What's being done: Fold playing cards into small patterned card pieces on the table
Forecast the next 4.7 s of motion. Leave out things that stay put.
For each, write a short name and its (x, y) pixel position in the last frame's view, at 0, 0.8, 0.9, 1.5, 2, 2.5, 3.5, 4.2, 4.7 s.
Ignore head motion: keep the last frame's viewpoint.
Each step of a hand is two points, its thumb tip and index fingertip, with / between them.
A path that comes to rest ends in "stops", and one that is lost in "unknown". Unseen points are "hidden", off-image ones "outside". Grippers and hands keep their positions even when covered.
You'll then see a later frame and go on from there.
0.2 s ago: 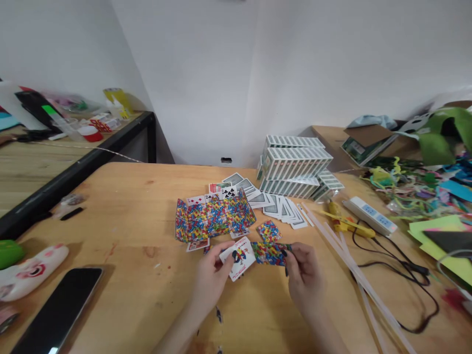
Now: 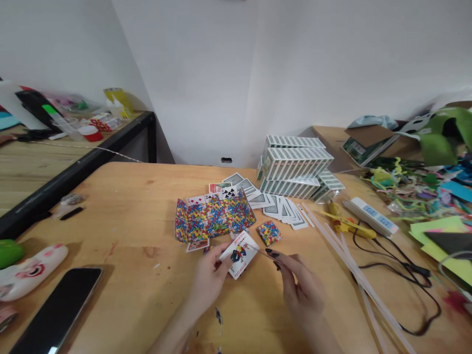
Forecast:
queen of spades card with multicolored back: (270, 257) (246, 265) (248, 268) (245, 263) (244, 265) (245, 264) (250, 263) (249, 266) (244, 269)
joker card with gray-green back: (240, 255) (231, 267) (231, 268) (230, 265) (230, 266) (229, 266) (237, 264) (263, 264) (260, 268)
left hand: (236, 256)/(236, 243) (241, 267)/(242, 260) (240, 267)/(241, 256) (238, 260)/(240, 255) (240, 262)/(242, 257) (240, 262)/(243, 258) (237, 264)/(243, 259) (245, 266)/(243, 266) (237, 261)/(234, 271)
right hand: (281, 267)/(274, 259) (261, 269)/(261, 238) (258, 262)/(251, 247) (254, 259)/(252, 262) (256, 261)/(252, 262) (255, 260)/(251, 260) (257, 261)/(252, 264) (255, 266)/(252, 276) (249, 270)/(251, 276)

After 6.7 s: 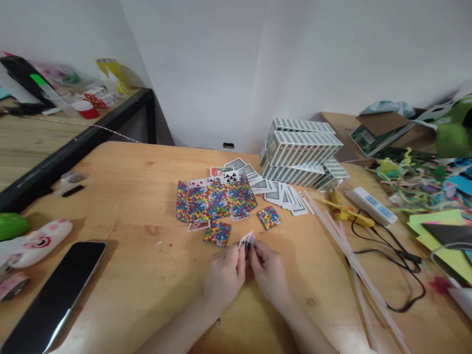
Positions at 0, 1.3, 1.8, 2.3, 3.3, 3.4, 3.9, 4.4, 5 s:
queen of spades card with multicolored back: (246, 245) (243, 251) (237, 251) (231, 247) (250, 252) (248, 260) (240, 257) (245, 249) (243, 249)
left hand: (241, 249)/(242, 259) (233, 245)/(234, 261) (250, 249)/(251, 247) (245, 243)/(246, 245) (247, 249)/(245, 260) (246, 249)/(244, 255) (240, 249)/(247, 241) (236, 254)/(245, 249) (234, 255)/(247, 248)
right hand: (248, 248)/(245, 257) (248, 247)/(243, 261) (244, 252)/(242, 266) (243, 261)/(233, 269) (257, 239)/(255, 245) (253, 246)/(252, 250) (250, 252)/(247, 260) (255, 252)/(244, 252) (250, 253)/(245, 248)

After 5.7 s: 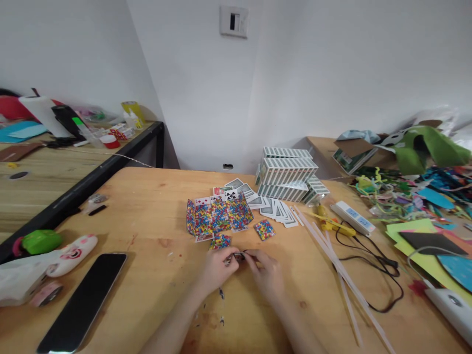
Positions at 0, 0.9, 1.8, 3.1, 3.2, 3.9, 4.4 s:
queen of spades card with multicolored back: (237, 258) (236, 256) (236, 257) (247, 225) (249, 216) (245, 209) (252, 218)
joker card with gray-green back: hidden hidden hidden (257, 217) (261, 208) hidden hidden
left hand: (232, 260)/(241, 255) (231, 259)/(240, 252) (236, 257)/(240, 259) (235, 221)/(236, 213) (239, 218)/(241, 214) (237, 210)/(242, 205) (247, 216)/(250, 212)
right hand: (248, 257)/(244, 256) (249, 257)/(244, 254) (246, 259)/(242, 256) (256, 225)/(255, 228) (261, 216)/(259, 219) (259, 222)/(255, 200) (269, 219)/(263, 219)

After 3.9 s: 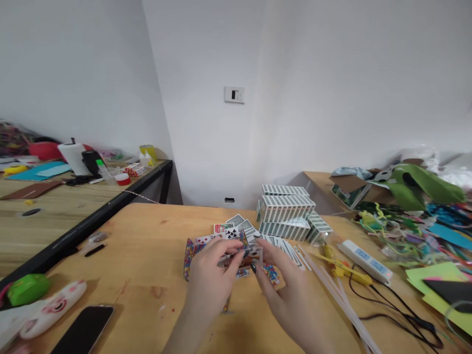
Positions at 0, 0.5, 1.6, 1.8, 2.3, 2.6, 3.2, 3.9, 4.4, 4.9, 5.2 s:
queen of spades card with multicolored back: (246, 252) (253, 262) (256, 262) (255, 264) (254, 265) (256, 263) (257, 257) (259, 253) (250, 249) (254, 245) (253, 244)
left hand: (239, 253)/(243, 247) (248, 259)/(252, 255) (245, 264)/(253, 262) (247, 262)/(255, 262) (242, 269)/(258, 261) (244, 274)/(261, 255) (247, 264)/(259, 253) (246, 268)/(261, 247) (238, 244)/(241, 233) (244, 245)/(241, 226) (243, 246)/(242, 224)
right hand: (260, 267)/(256, 242) (271, 264)/(265, 263) (268, 266)/(262, 263) (265, 264)/(259, 266) (267, 268)/(257, 261) (268, 265)/(259, 260) (270, 258)/(264, 253) (272, 256)/(265, 249) (269, 252)/(263, 247) (266, 248)/(261, 249) (265, 249)/(262, 242)

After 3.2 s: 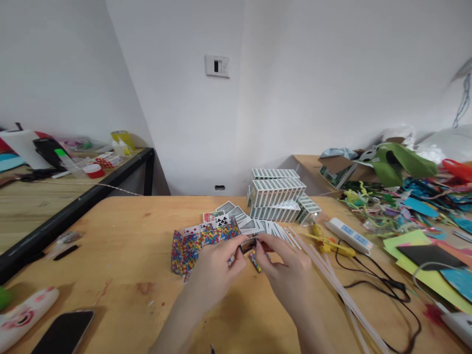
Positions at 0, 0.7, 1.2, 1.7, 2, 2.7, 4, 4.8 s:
queen of spades card with multicolored back: (248, 245) (250, 241) (240, 238) (244, 233) (243, 232) (247, 240) (251, 242) (253, 256)
left hand: (237, 253)/(250, 241) (236, 258)/(252, 235) (227, 234)/(230, 221) (233, 234)/(230, 214) (233, 235)/(230, 212) (236, 238)/(234, 217) (239, 237)/(235, 214) (240, 243)/(243, 238)
right hand: (261, 245)/(255, 241) (264, 242)/(256, 236) (261, 239)/(253, 234) (257, 235)/(252, 236) (256, 237)/(252, 229) (259, 237)/(256, 221) (260, 236)/(257, 225) (263, 242)/(260, 240)

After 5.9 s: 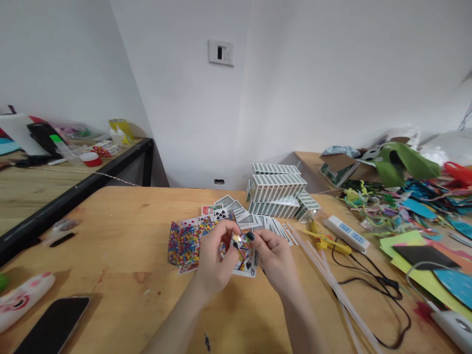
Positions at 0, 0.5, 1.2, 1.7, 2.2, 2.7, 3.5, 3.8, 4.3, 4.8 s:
queen of spades card with multicolored back: (246, 255) (242, 243) (243, 249) (241, 240) (252, 233) (253, 234) (246, 236) stops
left hand: (237, 244)/(242, 237) (238, 231)/(247, 232) (236, 234)/(239, 239) (232, 229)/(238, 226) (246, 244)/(256, 239) (236, 249)/(256, 237) (238, 238)/(245, 236) (233, 237)/(242, 235) (232, 233)/(239, 231) (230, 227)/(234, 228)
right hand: (250, 233)/(247, 244) (249, 235)/(241, 239) (246, 249)/(240, 257) (251, 238)/(244, 233) (265, 240)/(256, 236) (266, 241)/(257, 237) (255, 240)/(248, 237) (257, 243)/(247, 236) (255, 241)/(249, 229) (263, 239)/(255, 232)

